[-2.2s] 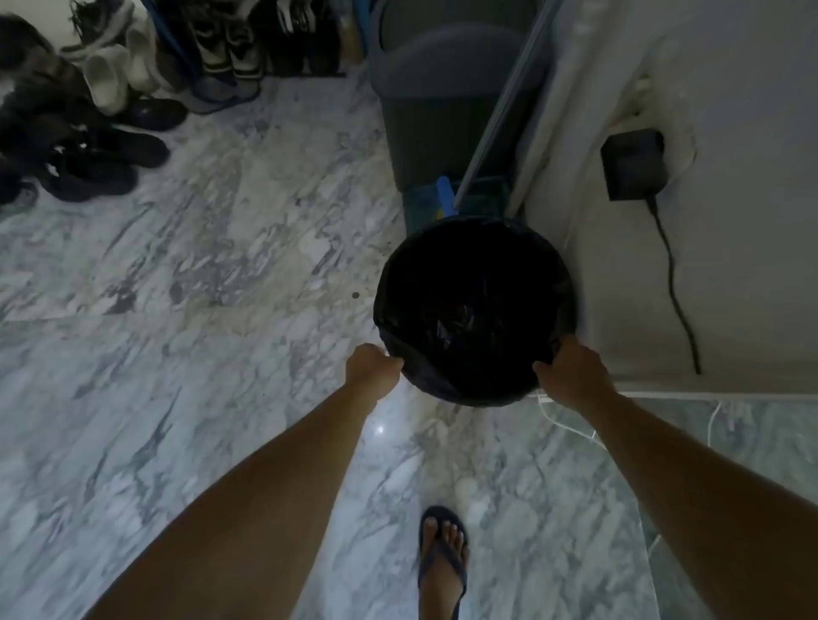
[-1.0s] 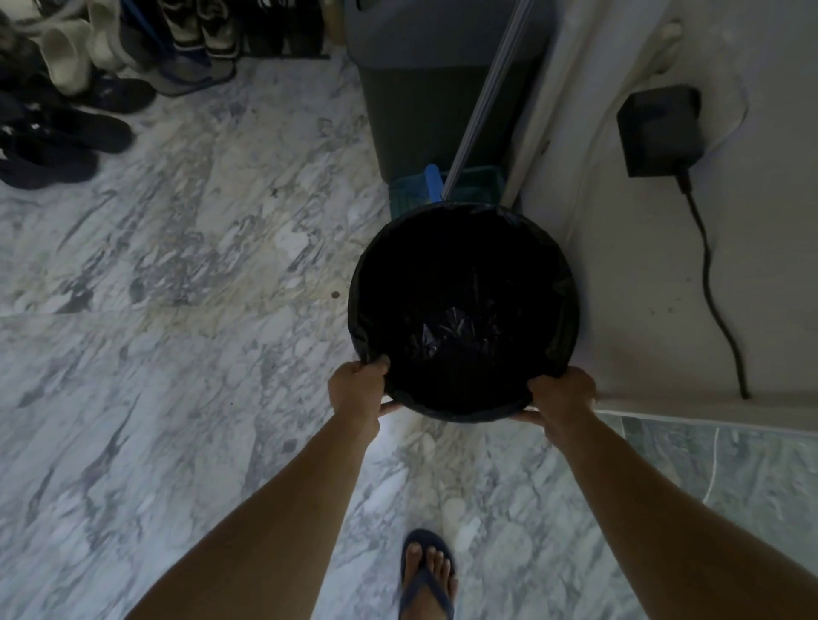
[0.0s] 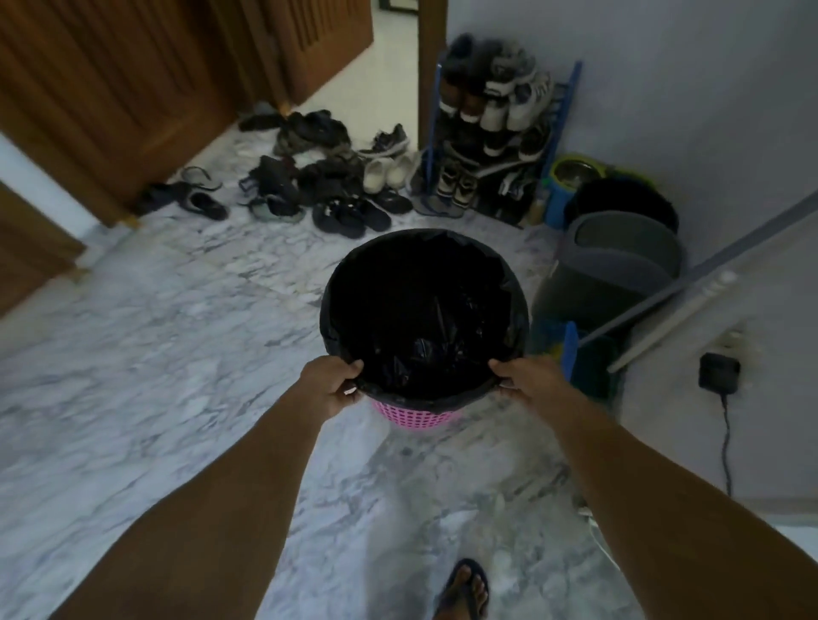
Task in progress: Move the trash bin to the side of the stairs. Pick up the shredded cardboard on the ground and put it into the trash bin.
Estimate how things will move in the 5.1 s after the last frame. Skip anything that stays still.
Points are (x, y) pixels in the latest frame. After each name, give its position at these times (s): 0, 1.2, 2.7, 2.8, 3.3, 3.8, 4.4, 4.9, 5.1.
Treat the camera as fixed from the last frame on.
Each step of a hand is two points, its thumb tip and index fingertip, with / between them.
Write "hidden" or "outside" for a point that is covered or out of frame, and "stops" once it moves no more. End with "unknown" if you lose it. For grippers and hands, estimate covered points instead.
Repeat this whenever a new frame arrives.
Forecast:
pink trash bin with black liner: (423, 326) outside hidden hidden hidden hidden outside outside outside
left hand: (363, 372)/(361, 361) outside unknown
right hand: (489, 366)/(493, 366) outside unknown

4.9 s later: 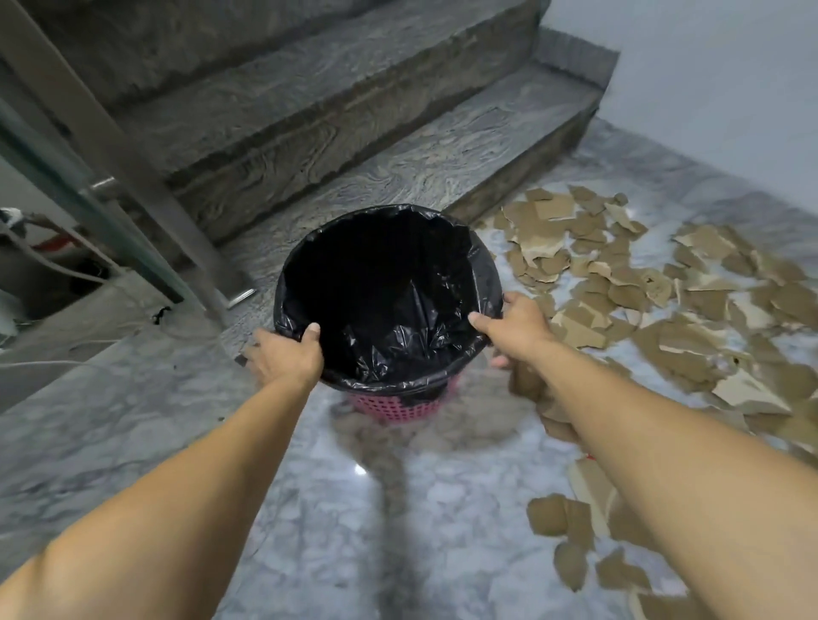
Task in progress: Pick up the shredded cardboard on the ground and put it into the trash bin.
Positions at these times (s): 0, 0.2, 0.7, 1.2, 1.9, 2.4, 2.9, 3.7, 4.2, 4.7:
handful of large cardboard scraps: hidden hidden outside outside outside (767, 593) outside outside (711, 616) (776, 540)
handful of cardboard scraps: hidden hidden (623, 522) (623, 522) (617, 509) (621, 505) (592, 537) (608, 531) (605, 490) (572, 386)
left hand: (311, 327)/(274, 336) (359, 321)/(331, 309) (583, 447)/(563, 438) (613, 540)/(581, 475) (611, 499)/(579, 469) (606, 501)/(605, 492) (616, 564)/(571, 506) (597, 554)/(585, 515) (609, 519)/(586, 479) (578, 426)/(533, 365)
right hand: (469, 314)/(486, 304) (511, 322)/(530, 315) (708, 484)/(712, 488) outside (723, 606)/(779, 614) (753, 562)/(763, 557) (677, 606)/(696, 564) outside/(699, 606) outside/(713, 602) (745, 531)/(756, 474)

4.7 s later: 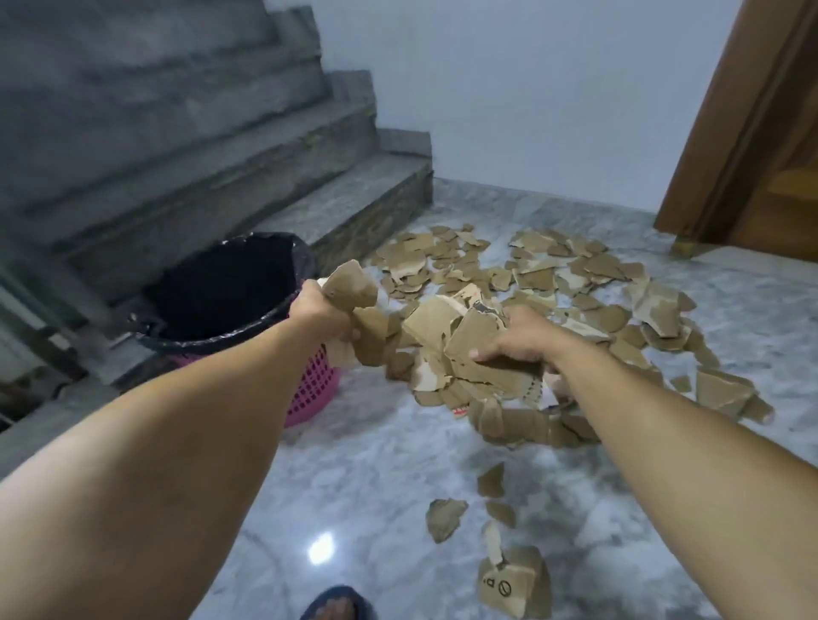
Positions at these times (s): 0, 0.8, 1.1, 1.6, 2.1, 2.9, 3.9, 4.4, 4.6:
handful of large cardboard scraps: (470, 348) (260, 306) hidden hidden hidden hidden hidden hidden hidden
handful of cardboard scraps: (354, 307) (230, 333) hidden hidden hidden hidden hidden hidden hidden
handful of cardboard scraps: hidden hidden hidden (444, 361) (453, 367) (465, 364) (483, 366) (465, 340) (437, 305)
handful of cardboard scraps with shiny tape: hidden hidden hidden hidden (560, 381) (547, 375) (534, 375) (532, 339) (509, 307)
left hand: (356, 329)/(335, 307) (227, 294)/(202, 304) (274, 267)/(259, 269) (434, 389)/(410, 373) (464, 385)/(425, 377) (458, 354)/(409, 356) (498, 384)/(472, 367) (470, 349)/(458, 344) (447, 316)/(427, 313)
right hand: (462, 356)/(486, 330) (264, 264)/(277, 263) (331, 271)/(331, 271) (485, 368)/(485, 365) (555, 399)/(600, 399) (562, 358)/(600, 364) (522, 385)/(540, 377) (529, 347)/(545, 331) (508, 314)/(524, 293)

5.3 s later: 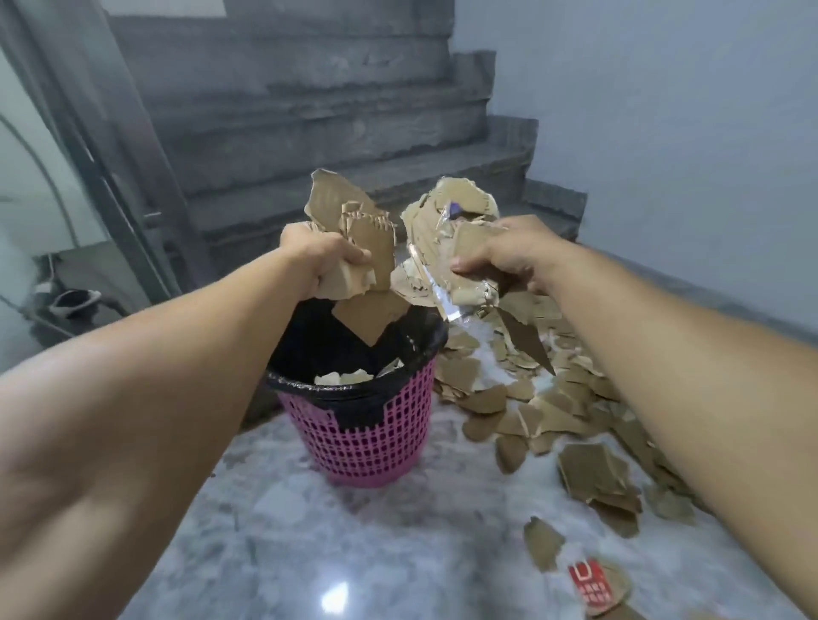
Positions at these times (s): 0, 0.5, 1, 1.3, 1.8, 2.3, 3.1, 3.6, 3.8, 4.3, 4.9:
handful of cardboard scraps: (355, 256) (328, 366) (328, 366) hidden hidden hidden hidden hidden hidden hidden hidden
handful of cardboard scraps with shiny tape: (450, 249) (370, 351) hidden hidden hidden hidden hidden hidden hidden hidden hidden
handful of cardboard scraps with red label: (601, 591) (601, 591) (601, 591) (601, 591) (601, 591) outside outside (614, 597) (566, 526) (525, 527) (521, 514)
handful of flat cardboard scraps: outside outside outside outside outside outside outside outside (651, 569) (593, 482) (590, 487)
left hand: (378, 258)/(347, 242) (354, 309)/(320, 329) (385, 316)/(372, 335) (455, 352)/(436, 345) (560, 533)/(536, 477) outside/(610, 564) outside/(641, 614) (621, 615)/(620, 582) (577, 534)/(565, 529) (552, 529)/(504, 489) (547, 519)/(504, 492)
right hand: (449, 274)/(467, 249) (364, 323)/(387, 308) (452, 320)/(452, 318) (515, 374)/(517, 368) (657, 541)/(659, 535) outside/(733, 619) outside outside (667, 580)/(674, 575) (600, 474)/(620, 479) (598, 489)/(629, 481)

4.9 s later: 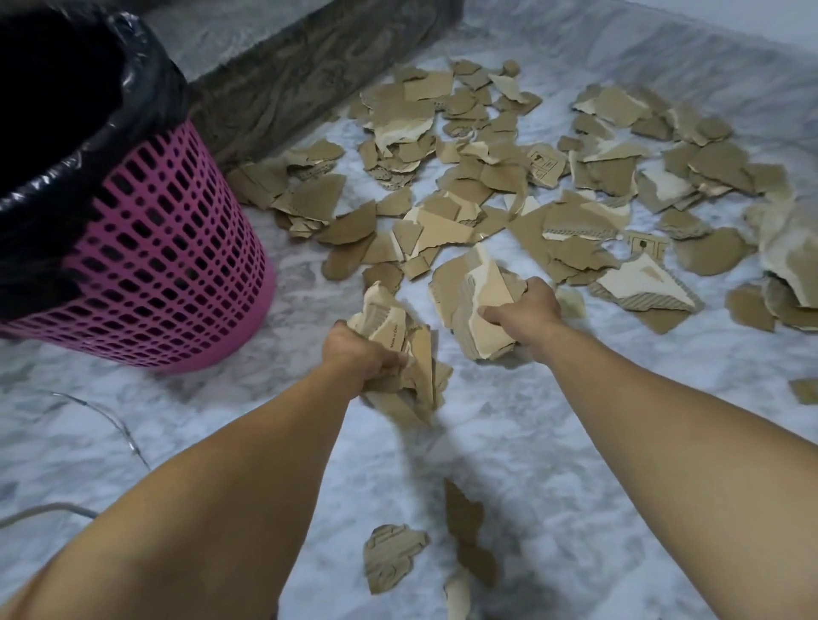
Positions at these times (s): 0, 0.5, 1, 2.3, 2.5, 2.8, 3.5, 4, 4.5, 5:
handful of cardboard scraps with red label: (399, 352) (314, 198) outside hidden hidden hidden hidden hidden hidden hidden
handful of flat cardboard scraps: (477, 303) (424, 152) outside hidden hidden hidden hidden hidden hidden hidden
handful of cardboard scraps with printed symbol: outside outside outside outside outside outside (563, 599) (569, 572) (547, 360) (454, 240)
handful of small cardboard scraps: hidden hidden hidden (391, 573) (391, 573) (407, 559) (487, 575) (470, 548) (413, 356) (372, 244)
left hand: (414, 356)/(366, 335) (342, 203)/(282, 194) outside (367, 563)/(358, 502) (412, 561)/(397, 518) (414, 552)/(403, 521) (470, 604)/(486, 536) (448, 528)/(460, 540) (397, 347)/(405, 342) (366, 242)/(367, 241)
right hand: (477, 306)/(517, 287) (413, 163)/(484, 131) outside (481, 544)/(505, 507) outside/(503, 612) outside outside/(592, 591) (596, 615)/(612, 591) (573, 384)/(579, 352) (470, 245)/(471, 219)

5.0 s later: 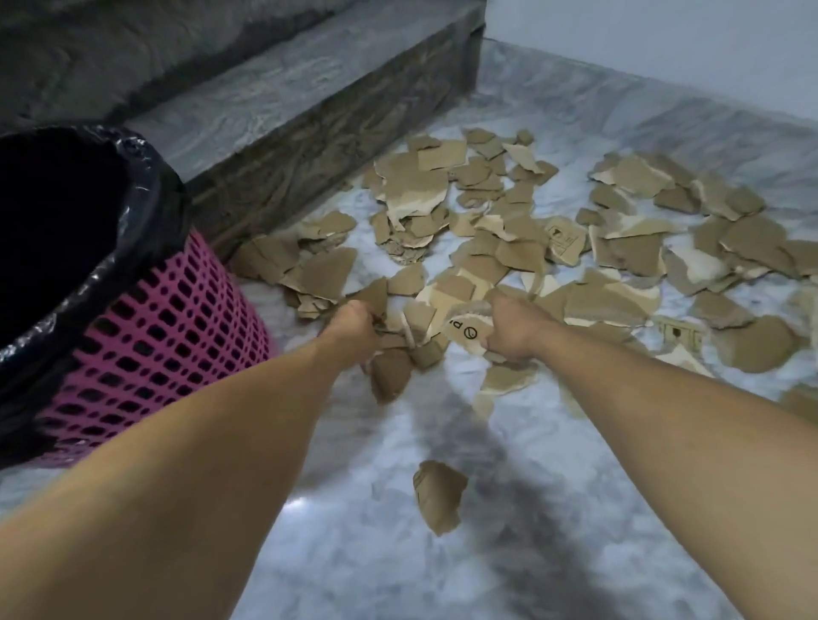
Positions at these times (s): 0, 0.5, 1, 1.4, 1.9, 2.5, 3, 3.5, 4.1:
handful of cardboard scraps with printed symbol: (469, 327) (430, 320) (436, 336) (477, 370) (505, 345) (20, 96) outside hidden hidden
handful of small cardboard scraps: (381, 335) (382, 336) (393, 340) (412, 351) (409, 316) outside outside hidden hidden
left hand: (374, 334)/(376, 329) (408, 364)/(376, 290) (401, 371)/(380, 309) (414, 379)/(395, 344) (380, 325)/(382, 318) outside outside (253, 325)/(217, 235) (722, 505)/(663, 422)
right hand: (486, 339)/(487, 307) (426, 326)/(453, 265) (426, 361)/(442, 297) (466, 384)/(479, 342) (474, 370)/(509, 300) (39, 110)/(29, 84) outside/(28, 204) (461, 278)/(461, 300) outside

